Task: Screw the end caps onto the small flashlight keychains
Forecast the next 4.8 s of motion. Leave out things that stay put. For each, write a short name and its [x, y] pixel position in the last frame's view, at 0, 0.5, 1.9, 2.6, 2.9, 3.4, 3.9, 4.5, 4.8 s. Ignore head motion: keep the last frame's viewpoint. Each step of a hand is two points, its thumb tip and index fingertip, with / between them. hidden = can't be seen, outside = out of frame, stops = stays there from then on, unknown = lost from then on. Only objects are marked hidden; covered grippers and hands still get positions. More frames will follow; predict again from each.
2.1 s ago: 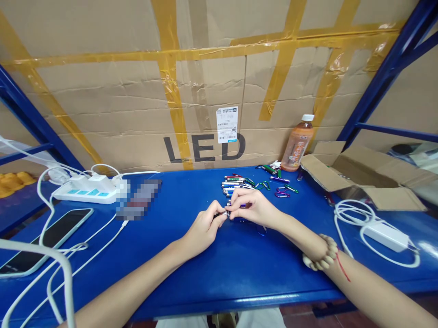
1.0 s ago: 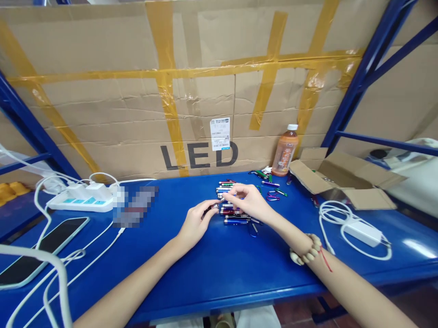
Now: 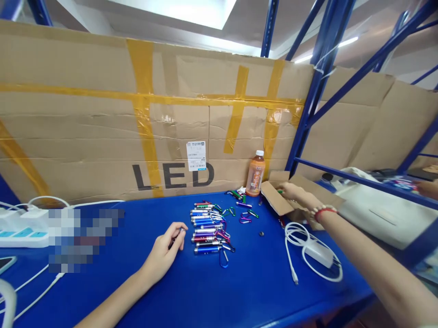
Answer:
small dark red flashlight keychain: [177, 237] [175, 235] [163, 233] [208, 217] [192, 216] [180, 235] [175, 241] [171, 225] [169, 226]
left hand: [184, 231]/[187, 230] [184, 229]/[187, 230] [173, 234]/[177, 233] [220, 223]/[215, 206] [201, 225]/[198, 205] [190, 242]/[189, 229] [185, 237]/[184, 239] [172, 226]/[177, 225] [172, 227]/[174, 226]

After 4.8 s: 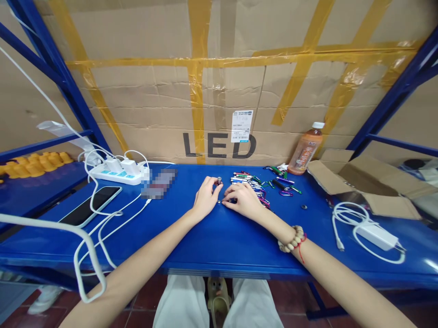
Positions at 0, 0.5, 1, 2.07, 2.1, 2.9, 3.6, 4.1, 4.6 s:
right hand: [221, 203]/[222, 203] [218, 207]/[215, 202] [216, 208]/[216, 205] [228, 183]/[227, 183] [227, 184]/[227, 184] [224, 190]/[223, 188] [227, 202]/[227, 201] [224, 204]/[226, 202] [227, 190]/[227, 190]

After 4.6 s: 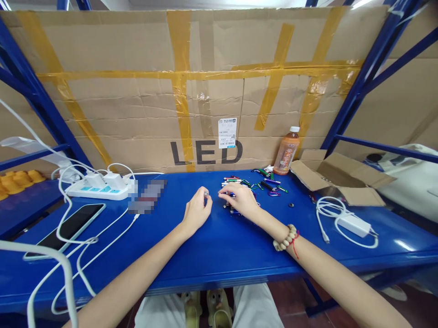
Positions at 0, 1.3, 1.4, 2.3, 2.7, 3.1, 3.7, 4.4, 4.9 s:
right hand: [219, 196]/[219, 196] [214, 204]/[214, 198] [216, 208]/[218, 202] [220, 212]/[220, 206] [222, 211]/[223, 208] [220, 209]/[221, 205] [225, 209]/[226, 211] [221, 194]/[220, 195] [213, 198]/[213, 199]

